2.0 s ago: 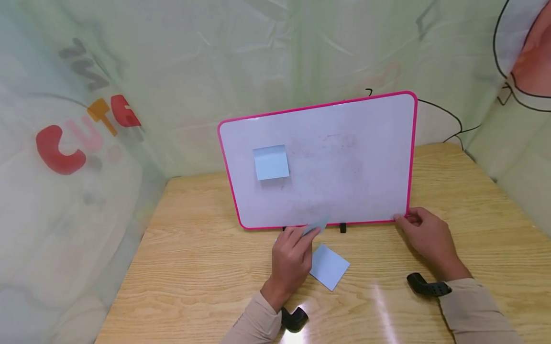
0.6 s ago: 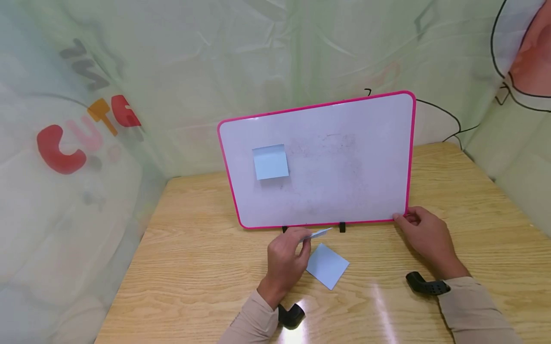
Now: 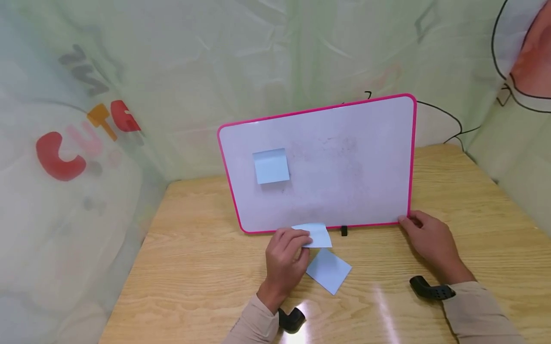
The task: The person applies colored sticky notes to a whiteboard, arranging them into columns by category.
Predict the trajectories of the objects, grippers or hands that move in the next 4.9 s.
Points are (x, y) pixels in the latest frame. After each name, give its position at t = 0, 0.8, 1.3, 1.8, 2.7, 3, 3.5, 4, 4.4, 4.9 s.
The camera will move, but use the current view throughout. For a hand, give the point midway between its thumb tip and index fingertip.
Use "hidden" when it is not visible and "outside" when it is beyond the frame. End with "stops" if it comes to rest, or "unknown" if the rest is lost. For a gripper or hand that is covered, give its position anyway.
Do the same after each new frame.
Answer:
square light blue sticky note: (313, 236) (300, 223) (282, 208) (277, 201) stops
left hand: (318, 240) (308, 231) (291, 217) (287, 210) (289, 205) (289, 205) (289, 205) (288, 206) (292, 208) (298, 197)

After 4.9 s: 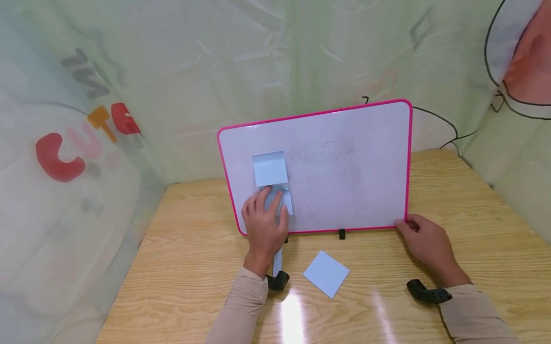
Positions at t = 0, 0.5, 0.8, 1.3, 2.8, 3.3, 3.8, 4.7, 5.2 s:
left hand: (296, 199) (297, 198) (297, 198) (301, 197) (279, 200) (297, 198) (299, 208) (300, 256) (297, 265)

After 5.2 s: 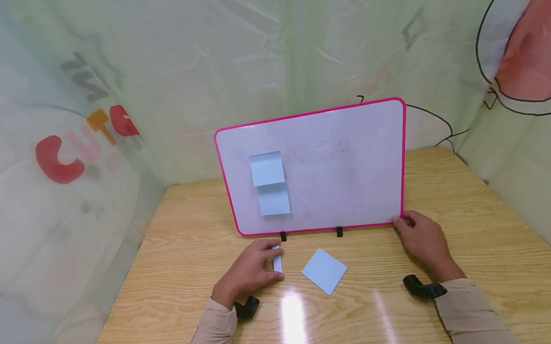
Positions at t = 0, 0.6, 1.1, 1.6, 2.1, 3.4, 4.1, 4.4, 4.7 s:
narrow light blue sticky note pad: (277, 261) (278, 263) (276, 262) (278, 267) (278, 270) (289, 270) (288, 263) stops
narrow light blue sticky note strip: hidden hidden (276, 256) (276, 255) (278, 258) (283, 260) (287, 253) (285, 250) (284, 247)
left hand: (296, 263) (295, 259) (291, 264) (291, 262) (289, 255) (297, 251) stops

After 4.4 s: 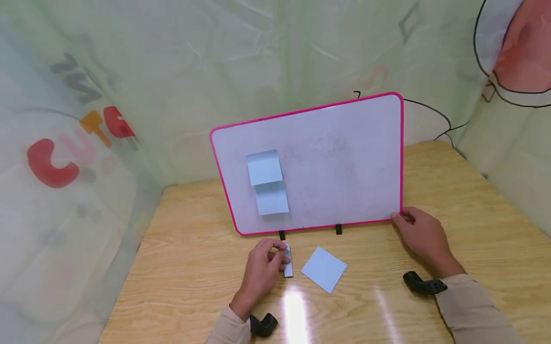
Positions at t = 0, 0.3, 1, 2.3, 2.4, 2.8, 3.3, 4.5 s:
narrow light blue sticky note strip: (284, 249) (283, 247) (281, 242) (290, 213) (291, 209) (296, 196) (306, 173) (311, 156)
left hand: (299, 250) (299, 249) (297, 243) (305, 219) (306, 214) (311, 201) (320, 178) (326, 161)

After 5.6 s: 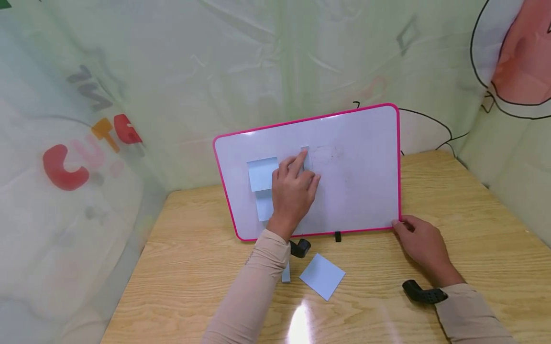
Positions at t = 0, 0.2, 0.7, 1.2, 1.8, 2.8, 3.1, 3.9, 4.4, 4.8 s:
narrow light blue sticky note strip: (306, 160) (306, 160) (302, 164) (304, 164) (303, 161) (306, 163) (303, 163) (311, 173) (313, 175) (308, 168)

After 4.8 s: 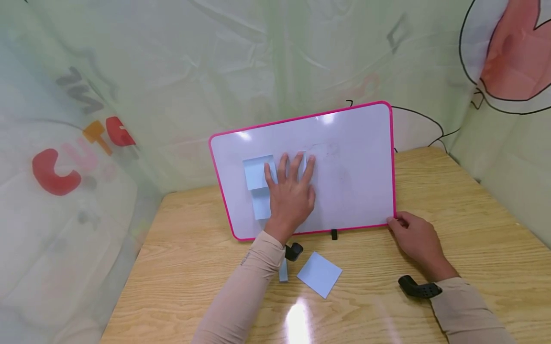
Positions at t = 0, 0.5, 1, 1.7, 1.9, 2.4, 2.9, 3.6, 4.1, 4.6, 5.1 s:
narrow light blue sticky note strip: (303, 167) (299, 169) (297, 161) (299, 158) (304, 154) (306, 152) (307, 156) (305, 159) (309, 159) hidden hidden
left hand: (324, 170) (318, 167) (311, 158) (308, 158) (312, 157) (322, 163) (327, 168) (330, 164) (329, 164) (328, 168) (333, 172)

